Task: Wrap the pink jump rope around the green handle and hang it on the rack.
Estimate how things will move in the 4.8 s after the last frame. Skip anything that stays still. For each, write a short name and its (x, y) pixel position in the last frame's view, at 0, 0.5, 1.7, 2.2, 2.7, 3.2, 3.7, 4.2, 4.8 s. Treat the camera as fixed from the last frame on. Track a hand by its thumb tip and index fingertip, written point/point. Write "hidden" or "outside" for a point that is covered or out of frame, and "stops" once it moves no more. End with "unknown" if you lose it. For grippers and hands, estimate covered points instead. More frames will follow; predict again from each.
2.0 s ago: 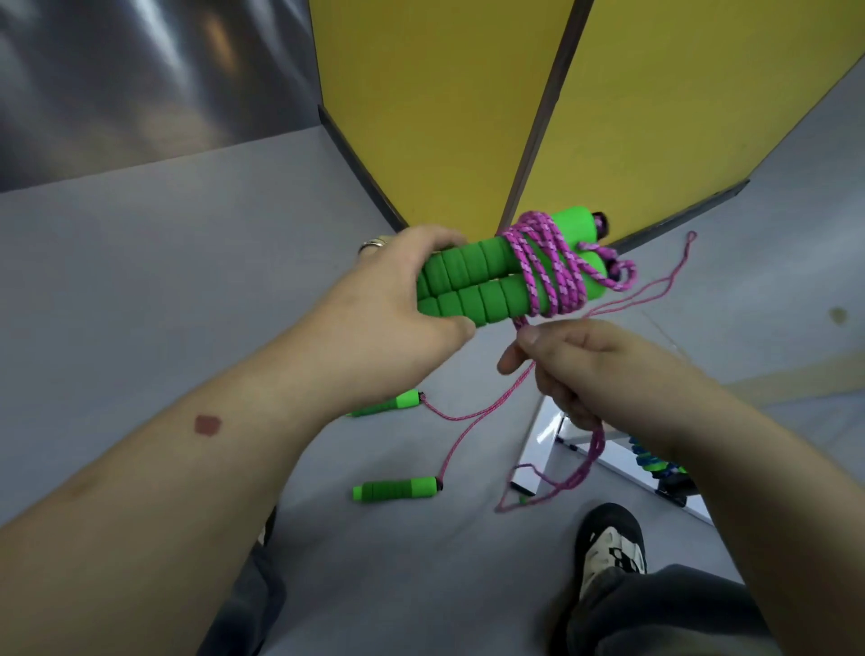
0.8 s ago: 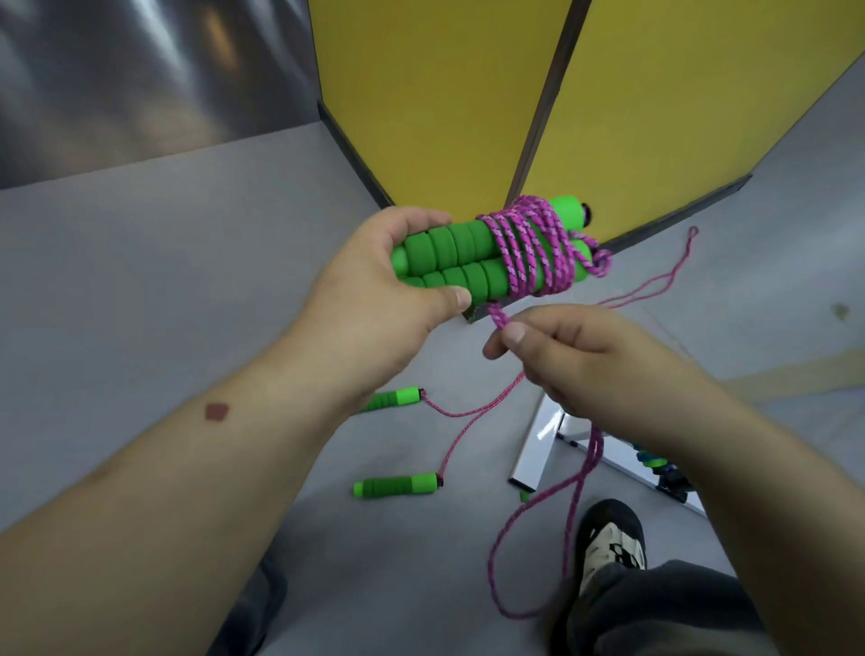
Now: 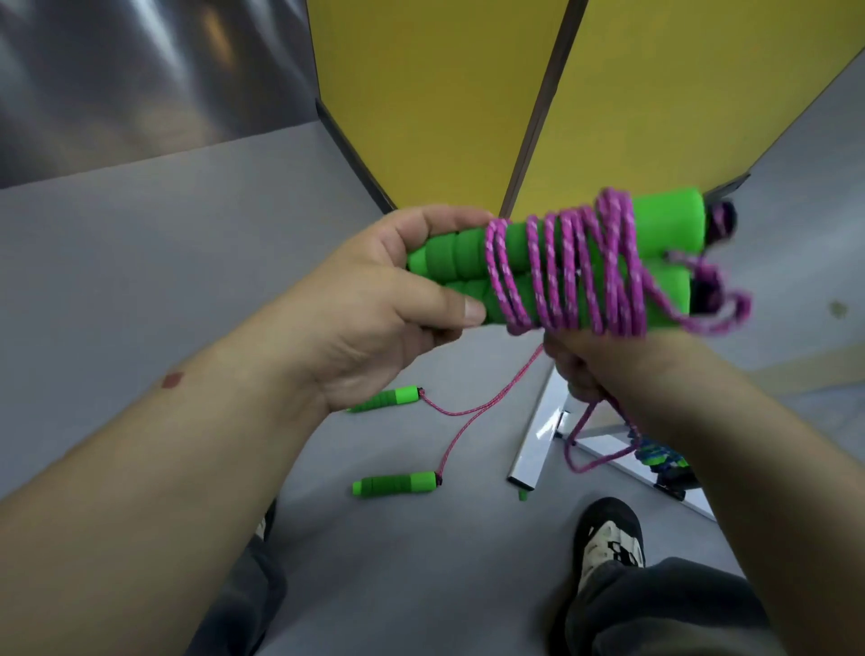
pink jump rope with green handles: (561, 268) (494, 286) (472, 360) (461, 365) (459, 360) (473, 371) (509, 368) (480, 371) (472, 358)
left hand: (472, 328)/(499, 237) (474, 311)/(456, 236) (495, 335)/(526, 243) (470, 336)/(523, 285) (466, 312)/(504, 264) (481, 265)/(498, 251) (530, 269)/(535, 271) (538, 279)/(516, 258) (522, 327)/(479, 256)
right hand: (538, 332)/(535, 343) (504, 335)/(507, 360) (535, 291)/(546, 277) (573, 284)/(557, 281) (553, 311)/(520, 272) (540, 300)/(517, 279) (568, 282)/(553, 236) (595, 268)/(587, 218) (545, 265)/(539, 278)

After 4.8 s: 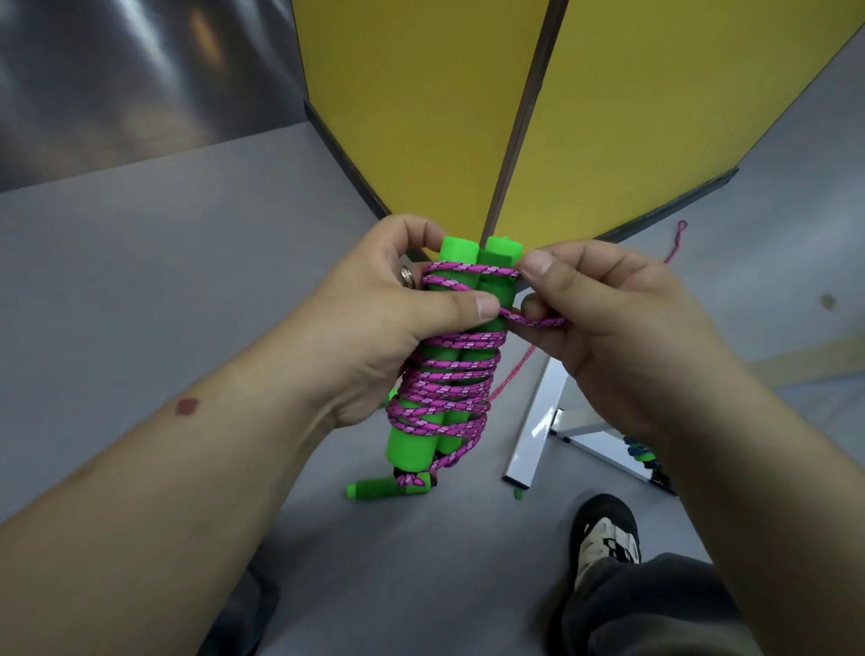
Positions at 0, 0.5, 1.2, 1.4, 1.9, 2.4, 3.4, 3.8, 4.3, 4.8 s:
pink jump rope with green handles: (454, 360) (442, 379) (444, 373) (440, 382) (430, 405) (453, 403) (462, 370) (550, 398) (567, 397) (541, 396)
left hand: (504, 327)/(460, 256) (488, 328)/(505, 293) (476, 301)/(491, 271) (474, 329)/(493, 293) (500, 358)/(521, 331) (505, 366)/(516, 317) (463, 300)/(462, 254) (626, 293)/(538, 298) (616, 342)/(620, 281) (596, 329)/(588, 274)
right hand: (526, 264)/(520, 278) (510, 317)/(489, 284) (544, 293)/(524, 261) (529, 275)/(542, 251) (537, 263)/(552, 240) (525, 265)/(518, 251) (521, 271)/(498, 264) (578, 264)/(564, 257) (615, 270)/(601, 260) (595, 263)/(575, 253)

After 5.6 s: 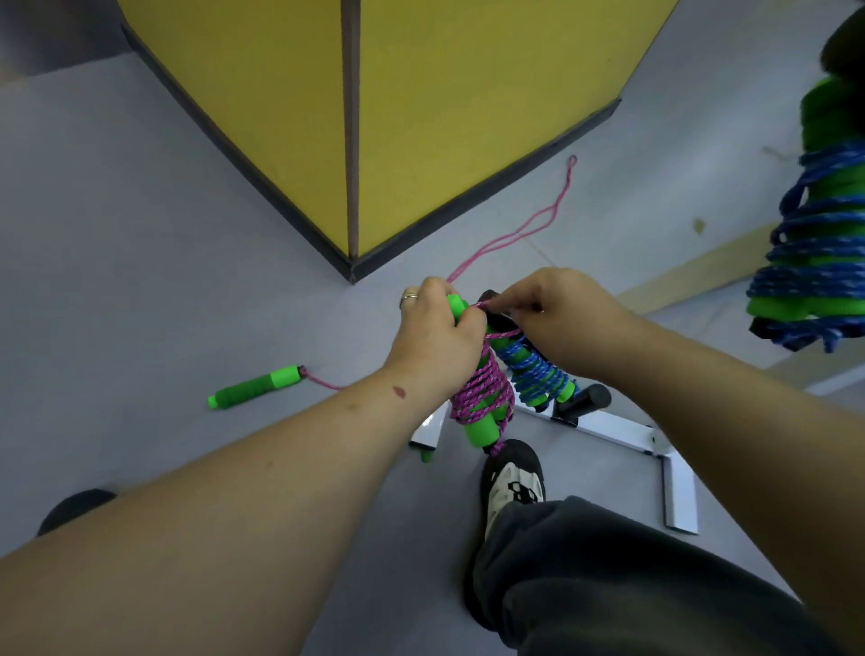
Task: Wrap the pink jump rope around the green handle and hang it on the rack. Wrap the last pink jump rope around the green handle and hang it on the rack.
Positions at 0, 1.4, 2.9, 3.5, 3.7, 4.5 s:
pink jump rope with green handles: (482, 379) (474, 373) (476, 352) (456, 360) stops
pink, orange-flecked jump rope with green handles: (259, 387) (259, 387) (259, 387) (259, 387) (259, 387) (279, 425)
left hand: (466, 307)/(457, 304) (465, 315)/(470, 294) (437, 312)/(449, 277) (297, 347)/(317, 285) (231, 391)/(252, 328) (241, 426)/(253, 370)
right hand: (522, 307)/(486, 308) (512, 309)/(509, 307) (520, 324)/(516, 288) (457, 376)/(444, 299) (392, 408)/(377, 334) (306, 485)/(292, 457)

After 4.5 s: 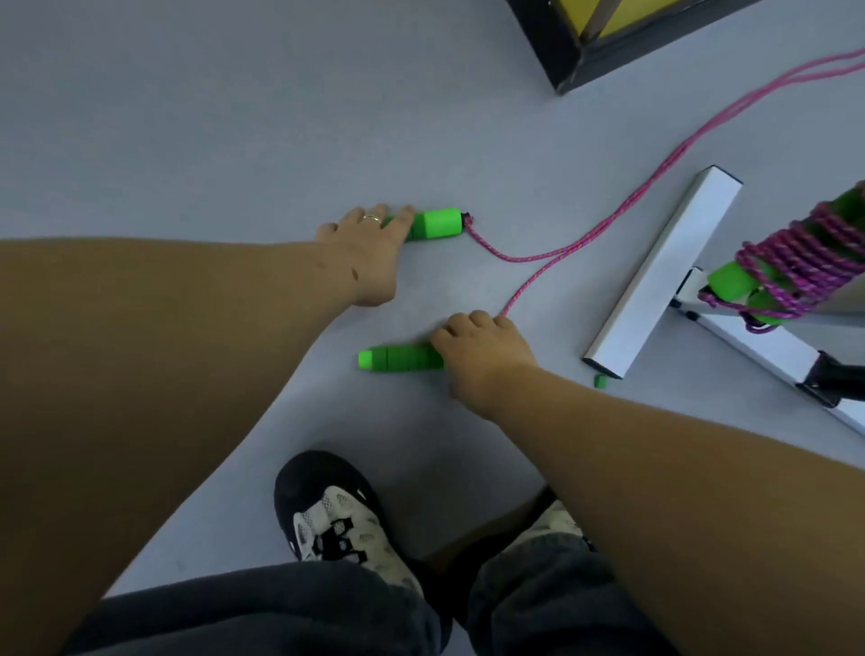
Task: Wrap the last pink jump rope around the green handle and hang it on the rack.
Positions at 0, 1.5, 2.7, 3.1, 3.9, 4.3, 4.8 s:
pink, orange-flecked jump rope with green handles: (426, 291) outside outside (738, 299) outside (764, 288) outside

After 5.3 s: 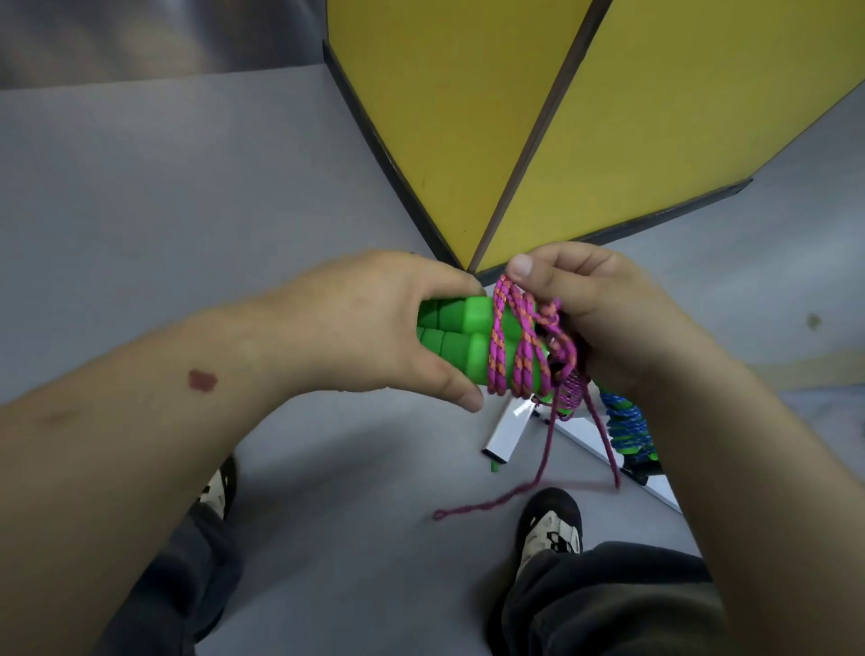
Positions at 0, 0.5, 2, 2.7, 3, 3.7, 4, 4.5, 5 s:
pink, orange-flecked jump rope with green handles: (480, 341) (446, 256) (455, 321) (428, 217) (443, 288) (484, 344) (455, 279) (509, 355) (457, 311)
left hand: (498, 405)/(489, 324) (462, 302)/(421, 248) (461, 372)/(420, 305) (485, 250)/(405, 229) (461, 350)/(413, 281) (445, 401)/(468, 343) (455, 308)/(449, 281) (481, 387)/(482, 321) (498, 296)/(470, 220)
right hand: (504, 271)/(506, 289) (476, 288)/(463, 324) (475, 311)/(487, 329) (468, 273)/(463, 335) (461, 325)/(474, 347) (496, 271)/(514, 283) (497, 305)/(496, 304) (497, 296)/(502, 300) (486, 245)/(497, 253)

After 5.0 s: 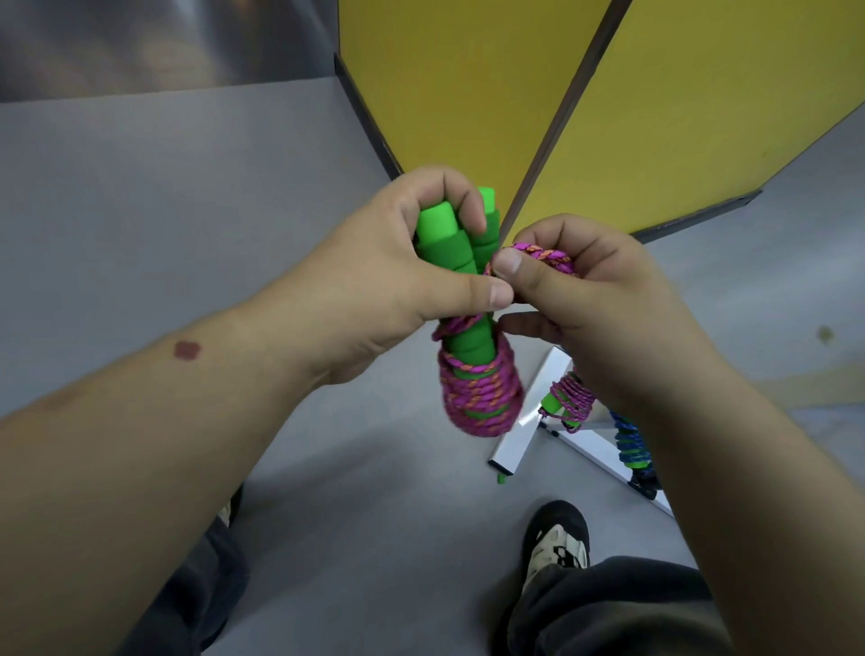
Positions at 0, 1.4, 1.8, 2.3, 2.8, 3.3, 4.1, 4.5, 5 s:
pink, orange-flecked jump rope with green handles: (469, 325) (438, 354) (463, 362) (513, 357) (572, 407) outside outside outside outside
left hand: (511, 311)/(484, 236) (531, 286)/(473, 223) (507, 271)/(492, 238) (565, 260)/(579, 213) (648, 296)/(670, 306) outside outside outside outside
right hand: (498, 260)/(510, 268) (514, 289)/(489, 228) (569, 297)/(530, 290) (634, 323)/(626, 346) (765, 270)/(714, 316) outside outside outside outside

